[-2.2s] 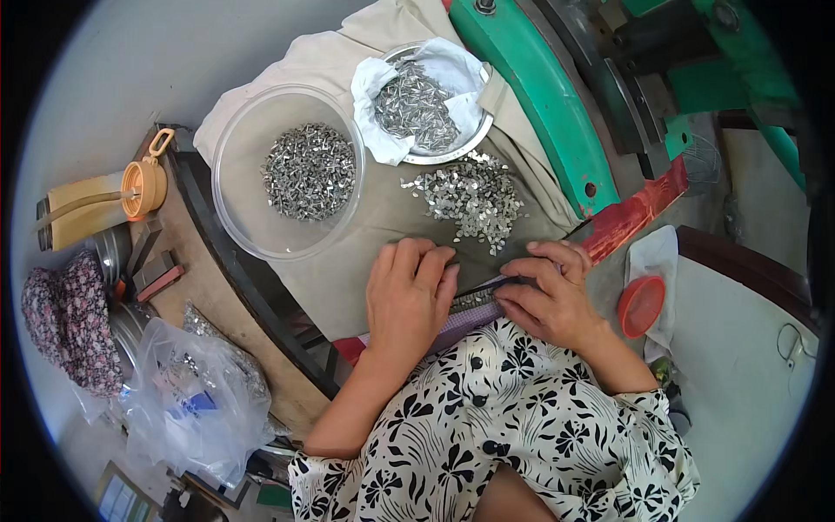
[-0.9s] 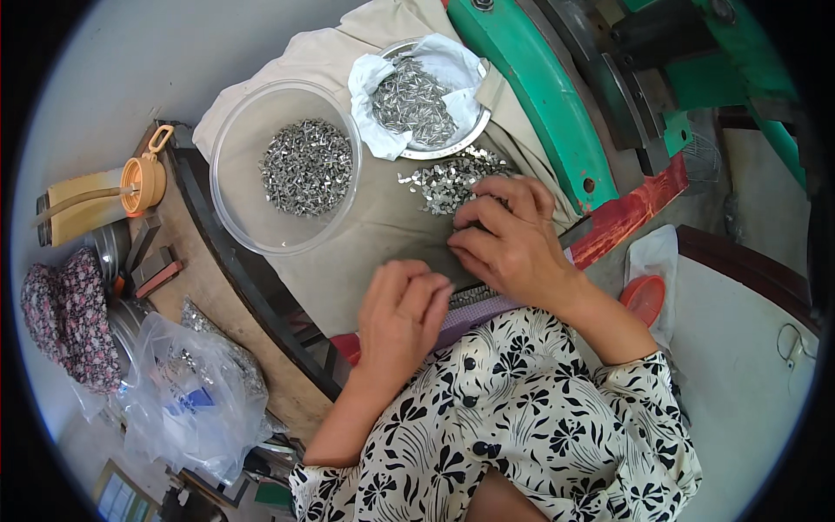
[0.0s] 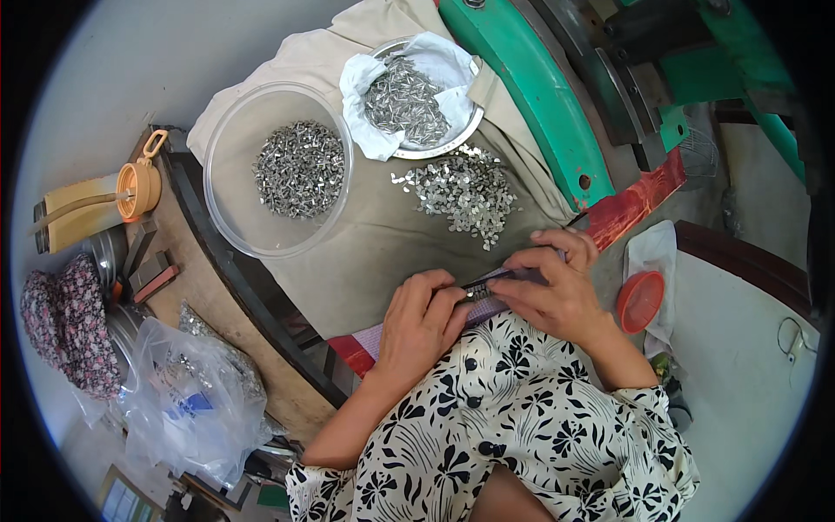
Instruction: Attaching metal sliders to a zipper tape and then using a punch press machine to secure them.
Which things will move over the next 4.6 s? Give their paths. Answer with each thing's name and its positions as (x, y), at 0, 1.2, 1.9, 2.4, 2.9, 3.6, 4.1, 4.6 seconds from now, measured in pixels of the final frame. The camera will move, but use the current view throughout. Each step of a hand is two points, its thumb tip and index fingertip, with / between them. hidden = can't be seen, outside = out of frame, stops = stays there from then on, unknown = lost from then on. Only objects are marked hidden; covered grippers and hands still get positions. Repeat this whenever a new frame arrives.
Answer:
slotted dark metal jig bar: (475, 292) (470, 296) (469, 295) (467, 297) (470, 295) (469, 296) (453, 304) (452, 305)
left hand: (463, 310)/(457, 295) (455, 318)/(451, 298) (444, 313)/(439, 306) (449, 319)/(441, 304) (451, 317)/(445, 300) (444, 320)/(449, 307) (432, 327)/(421, 311) (428, 328)/(418, 313)
right hand: (507, 299)/(500, 287) (499, 256)/(502, 249) (500, 263)/(498, 253) (495, 264)/(501, 256) (503, 298)/(503, 294) (503, 299)/(502, 293) (502, 301)/(501, 298) (495, 314)/(482, 306)

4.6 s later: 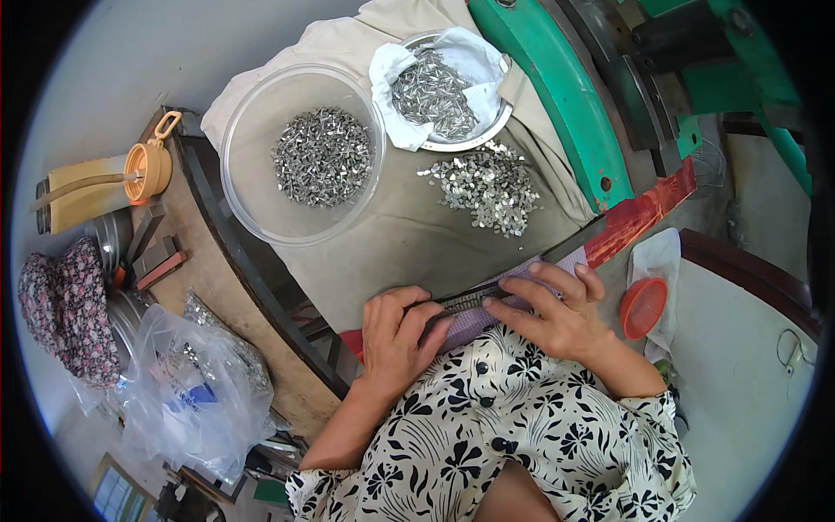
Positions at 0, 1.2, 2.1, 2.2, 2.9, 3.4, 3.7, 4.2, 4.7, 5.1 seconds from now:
slotted dark metal jig bar: (470, 301) (454, 283) (465, 280) (466, 279) (463, 280) (462, 280) (462, 279) stops
bunch of small metal pins: hidden hidden hidden hidden hidden hidden hidden hidden (399, 106) (428, 65)
left hand: (443, 324)/(435, 309) (425, 308)/(416, 285) (425, 307)/(420, 284) (425, 308)/(420, 284) (424, 308)/(420, 284) (422, 309)/(419, 285) (422, 309)/(418, 285) (421, 306)/(421, 284) (421, 303)/(418, 279) (427, 129)/(417, 86)
right hand: (511, 312)/(500, 304) (507, 284)/(503, 269) (517, 246)/(515, 220) (514, 223)/(512, 197) (421, 113)/(419, 105) (415, 115)/(417, 103) (412, 118)/(406, 107) (417, 111)/(418, 105) (414, 109)/(414, 104) (425, 71)/(423, 76)

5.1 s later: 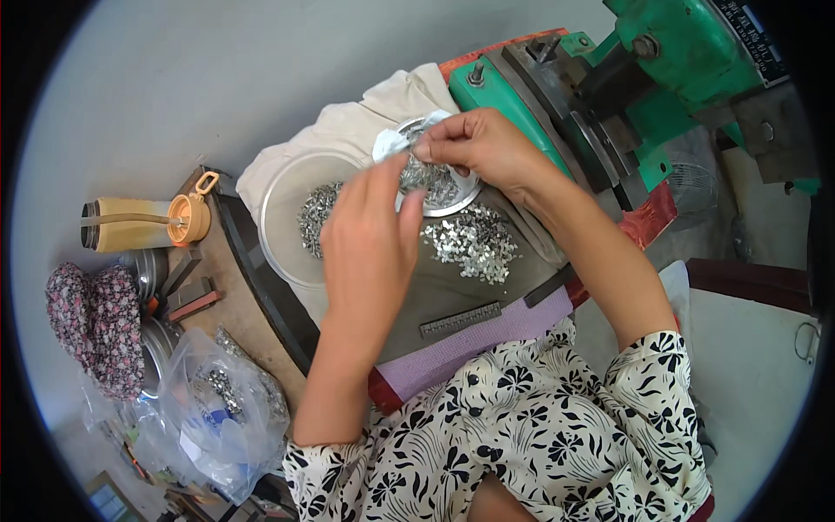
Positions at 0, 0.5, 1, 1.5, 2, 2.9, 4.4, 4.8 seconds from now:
bunch of small metal pins: (414, 145) (421, 143) (425, 147) (434, 161) (436, 156) (436, 234) (411, 331) (408, 332)
left hand: (411, 200)/(400, 168) (423, 157)/(412, 137) (418, 158)/(417, 150) (418, 168)/(412, 170) (424, 159)/(427, 159) (415, 328)/(415, 313) (414, 351)/(408, 333) (410, 351)/(406, 337)
right hand: (411, 151)/(410, 154) (422, 137)/(415, 143) (428, 141)/(418, 151) (436, 155)/(420, 163) (442, 152)/(426, 159) (441, 233)/(442, 230) (418, 331)/(423, 321) (416, 334)/(419, 324)

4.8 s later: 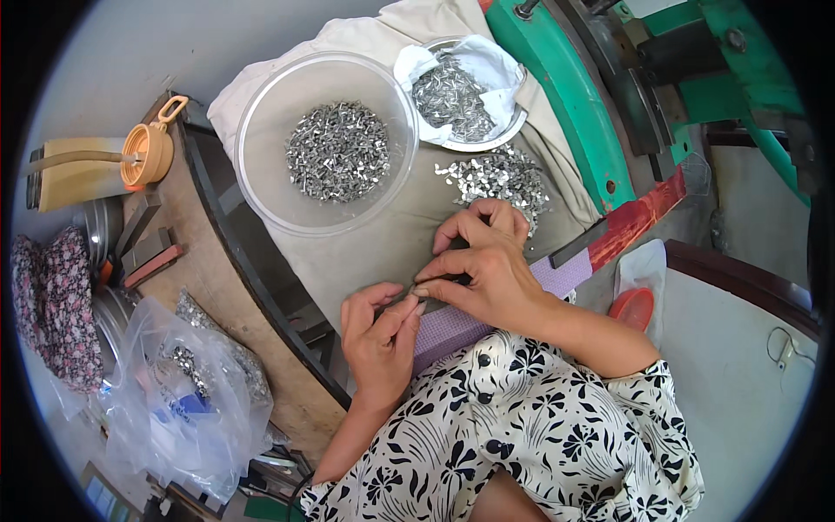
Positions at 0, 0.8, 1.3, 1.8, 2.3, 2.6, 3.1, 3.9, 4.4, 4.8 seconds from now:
bunch of small metal pins: (416, 290) (421, 291) (437, 296) (440, 294) (452, 290) (454, 286) (472, 282) (491, 275) stops
right hand: (426, 293)/(430, 280) (434, 289)/(436, 276) (447, 300)/(449, 285) (453, 296)/(454, 279) (462, 292)/(465, 280) (464, 290)/(472, 278) (480, 285)/(484, 271) (499, 281)/(502, 267) stops

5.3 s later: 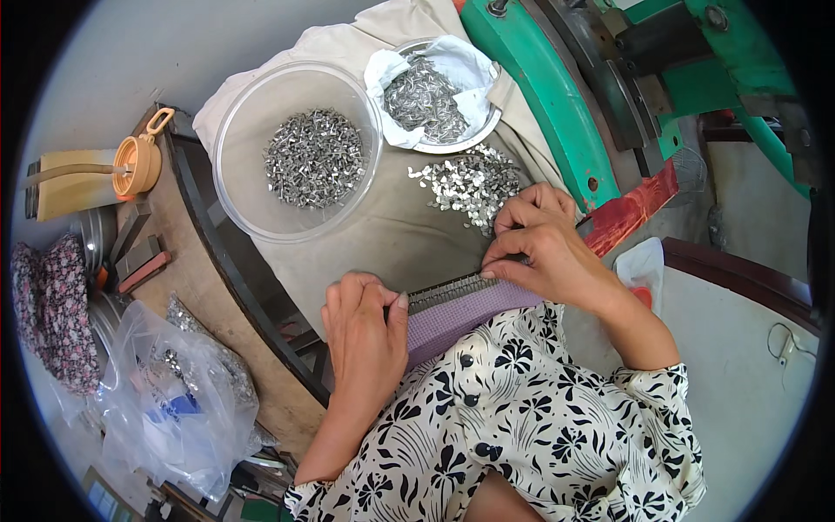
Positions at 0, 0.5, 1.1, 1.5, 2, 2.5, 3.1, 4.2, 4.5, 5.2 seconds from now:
bunch of small metal pins: (481, 274) (488, 274) (492, 269) (498, 264) (445, 118) hidden hidden hidden hidden hidden
left hand: (399, 304)/(389, 302) (402, 302)/(392, 302) (403, 302)/(393, 302) (404, 300)/(393, 300) (413, 299)/(398, 302) (409, 302)/(396, 299) (396, 303)/(387, 299) (466, 127)/(463, 124) (425, 286)/(439, 265) (437, 323)/(455, 293)
right hand: (491, 276)/(495, 265) (498, 274)/(500, 264) (503, 274)/(504, 262) (507, 269)/(509, 258) (455, 118)/(470, 107) (460, 278)/(457, 269) (452, 291)/(454, 279) (488, 277)/(489, 266) stops

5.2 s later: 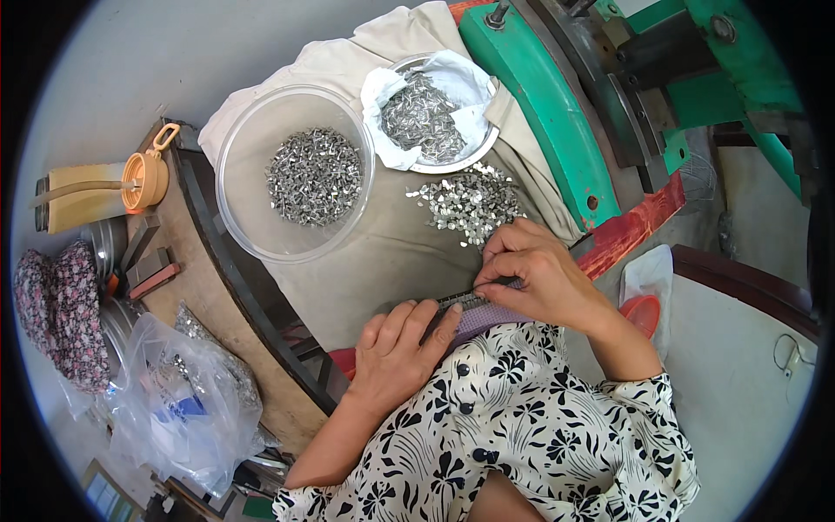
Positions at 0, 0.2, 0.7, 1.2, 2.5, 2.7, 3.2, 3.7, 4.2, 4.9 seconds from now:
slotted dark metal jig bar: (462, 301) (461, 302) (447, 306) (447, 306) (445, 325) (454, 317) (661, 174) (647, 196) (615, 134) (617, 134)
flat plain steel bar: (582, 245) (582, 245) (563, 262) (565, 272) (448, 319) (459, 324) (674, 172) (662, 197) (631, 132) (633, 129)
left hand: (435, 337)/(454, 308) (438, 342)/(453, 315) (382, 335)/(380, 324) (382, 325)/(375, 327) (407, 341)/(400, 320) (412, 344)/(410, 323) (626, 145)/(642, 129) (625, 149)/(632, 143) (600, 167)/(632, 141) (607, 165)/(636, 145)
right hand: (485, 295)/(486, 281) (485, 294)/(484, 283) (569, 286)/(576, 268) (583, 284)/(589, 261) (486, 322)/(486, 299) (493, 324)/(495, 304) (673, 211)/(687, 196) (654, 233)/(668, 225) (627, 176)/(633, 156) (622, 115)/(609, 103)

